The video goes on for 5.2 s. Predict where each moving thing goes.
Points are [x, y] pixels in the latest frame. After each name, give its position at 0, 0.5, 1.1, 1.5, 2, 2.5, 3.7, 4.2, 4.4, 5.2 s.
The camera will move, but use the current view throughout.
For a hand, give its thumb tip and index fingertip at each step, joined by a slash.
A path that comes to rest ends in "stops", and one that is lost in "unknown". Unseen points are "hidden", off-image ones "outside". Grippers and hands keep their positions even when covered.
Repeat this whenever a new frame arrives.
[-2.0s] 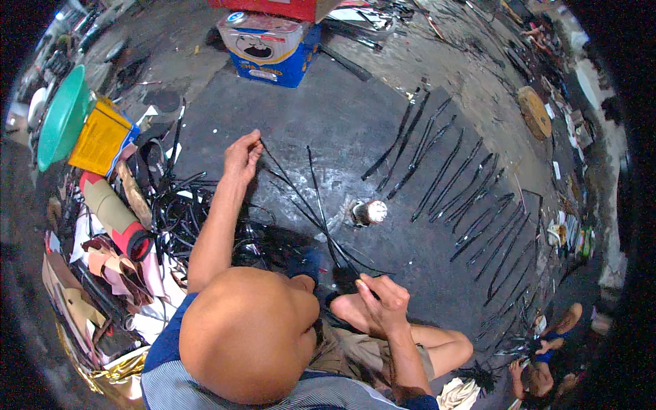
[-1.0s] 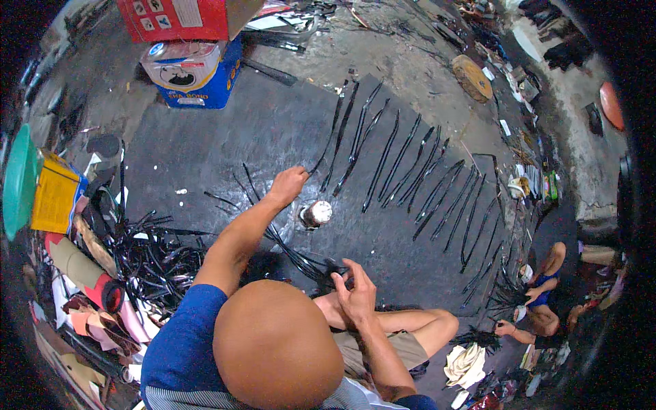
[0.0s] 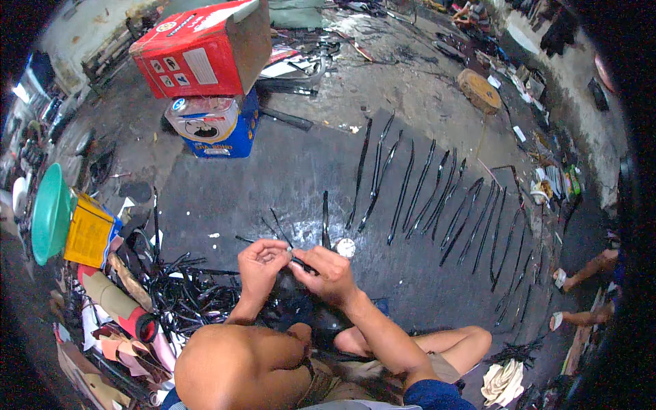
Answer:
thin black strip: [325, 228] [315, 249] [294, 268] [310, 279] hidden hidden hidden hidden hidden hidden
thin black strip: [360, 173] [360, 173] [360, 173] [360, 173] [360, 173] [368, 180] [349, 231] [342, 237] [334, 249] [305, 276]
left hand: [286, 252]/[284, 245] [280, 237]/[281, 237] [229, 205]/[229, 209] [238, 210]/[237, 215] [346, 216]/[351, 213] [325, 206]/[324, 203] [293, 242]/[291, 234] [286, 244]/[287, 244] [278, 234]/[280, 235] [239, 199]/[239, 204]
right hand: [294, 266]/[297, 254] [304, 267]/[305, 260] [352, 326]/[353, 319] [367, 342]/[370, 338] [376, 320]/[386, 312] [365, 291]/[370, 280] [305, 257]/[310, 242] [301, 260]/[304, 253] [303, 269]/[307, 262] [366, 340]/[368, 334]

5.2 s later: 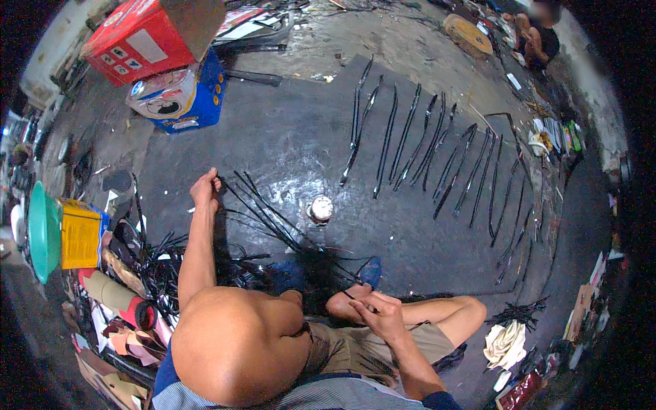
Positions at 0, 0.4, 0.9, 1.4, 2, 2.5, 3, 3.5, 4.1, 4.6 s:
thin black strip: [286, 240] [306, 245] hidden hidden hidden hidden hidden hidden hidden hidden
thin black strip: [356, 102] [356, 102] [356, 102] [371, 107] [416, 200] [447, 224] [411, 207] [386, 239] [376, 231] [378, 241]
thin black strip: [360, 130] [360, 130] [360, 130] [383, 125] [434, 227] [452, 259] [424, 286] hidden hidden hidden
left hand: [214, 168]/[215, 173] [256, 154]/[243, 147] [338, 192]/[348, 177] [376, 152]/[373, 146] [496, 191]/[487, 191] [531, 228]/[521, 226] [486, 199]/[471, 192] [426, 274]/[423, 261] [375, 228]/[371, 219] [363, 237]/[362, 228]
right hand: [355, 306]/[356, 300] [352, 296]/[361, 296] [383, 285]/[391, 275] [402, 221]/[411, 211] [425, 222]/[473, 211] [481, 253]/[511, 250] [482, 282]/[500, 278] [401, 291]/[419, 249] [379, 254]/[390, 236] [378, 259]/[384, 248]

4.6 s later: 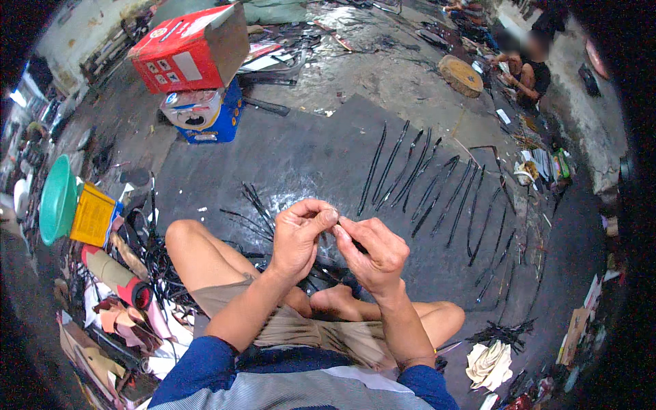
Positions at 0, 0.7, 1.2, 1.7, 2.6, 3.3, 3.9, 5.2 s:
thin black strip: [354, 241] [289, 239] [297, 252] hidden hidden hidden hidden hidden
thin black strip: hidden [381, 279] [381, 279] [377, 280] [379, 262] [354, 262] [352, 260] [299, 260]
left hand: [332, 215]/[332, 209] [220, 162]/[221, 165] [219, 185]/[216, 191] [339, 254]/[345, 249] [365, 256]/[371, 245] [341, 246]/[341, 240] [333, 241]/[337, 237] [230, 180]/[229, 185]
right hand: [341, 230]/[344, 219] [358, 298]/[362, 290] [376, 313]/[380, 308] [376, 256]/[373, 251] [362, 260]/[366, 244] [343, 259]/[349, 248] [342, 252]/[346, 243] [358, 311]/[360, 305]

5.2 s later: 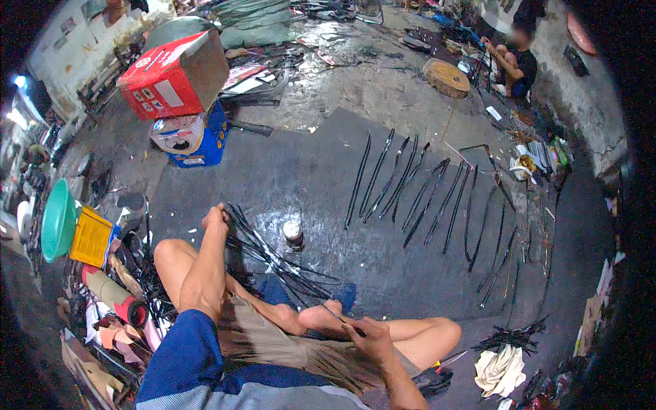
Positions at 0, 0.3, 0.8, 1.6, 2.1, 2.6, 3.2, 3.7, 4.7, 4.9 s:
thin black strip: [287, 277] [301, 281] hidden hidden hidden hidden hidden hidden hidden hidden
thin black strip: [359, 179] [359, 179] [362, 173] [374, 270] [369, 272] [361, 264] [307, 257] [282, 260] hidden hidden
left hand: [220, 202]/[219, 206] [249, 186]/[241, 181] [355, 233]/[358, 230] [367, 262]/[367, 258] [358, 257]/[357, 257] [340, 249]/[345, 246] [266, 206]/[268, 207] [219, 187]/[218, 192] [366, 223]/[368, 221] [361, 219]/[365, 215]
right hand: [346, 326]/[348, 320] [346, 317]/[354, 307] [366, 299]/[373, 291] [364, 273]/[371, 258] [357, 273]/[364, 259] [348, 260]/[353, 249] [318, 282]/[320, 275] [344, 321]/[347, 318] [370, 294]/[379, 284] [365, 293]/[373, 283]

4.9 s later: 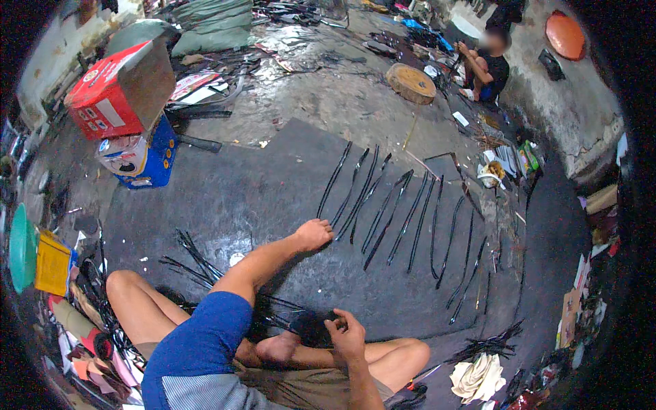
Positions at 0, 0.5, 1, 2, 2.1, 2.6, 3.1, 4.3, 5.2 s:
thin black strip: [333, 179] [317, 259] [294, 304] [250, 302] [245, 295] [239, 300] hidden hidden hidden
thin black strip: [351, 190] [351, 190] [351, 190] [351, 190] [351, 190] [351, 190] [351, 190] [319, 308] [247, 320]
left hand: [323, 241]/[327, 236] [319, 303]/[315, 294] [276, 304]/[276, 292] [190, 240]/[190, 240] [174, 221]/[175, 221] [175, 222]/[172, 226] [296, 221]/[296, 208] [311, 301]/[307, 291] [195, 254]/[196, 256]
right hand: [328, 322]/[336, 312] [316, 313]/[320, 284] [281, 318]/[283, 301] [265, 360]/[272, 343] [276, 348]/[277, 344] [301, 360]/[301, 355] [300, 343]/[322, 329] [307, 316]/[315, 303] [270, 363]/[269, 349]

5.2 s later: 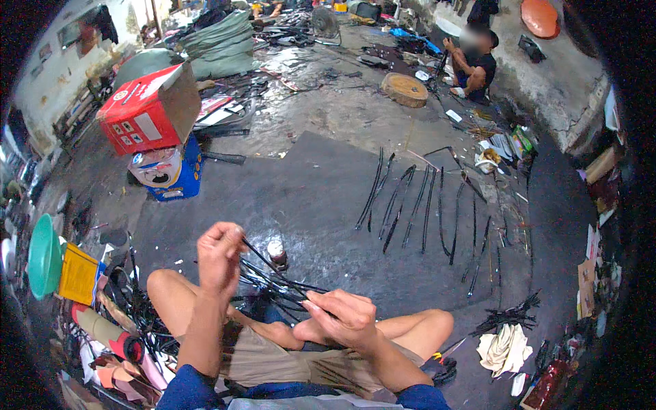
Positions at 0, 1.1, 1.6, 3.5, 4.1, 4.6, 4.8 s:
thin black strip: [373, 188] [373, 188] [372, 183] [272, 270] [268, 295] hidden hidden
left hand: [238, 230]/[239, 232] [236, 200]/[228, 193] [371, 235]/[371, 232] [220, 202]/[222, 207] [207, 226]/[203, 230] [288, 198]/[287, 189] [345, 227]/[353, 222]
right hand: [310, 319]/[309, 302] [333, 313]/[342, 317] [351, 298]/[358, 293] [322, 320]/[325, 315] [334, 332]/[336, 325] [325, 323]/[328, 325] [325, 323]/[325, 323]

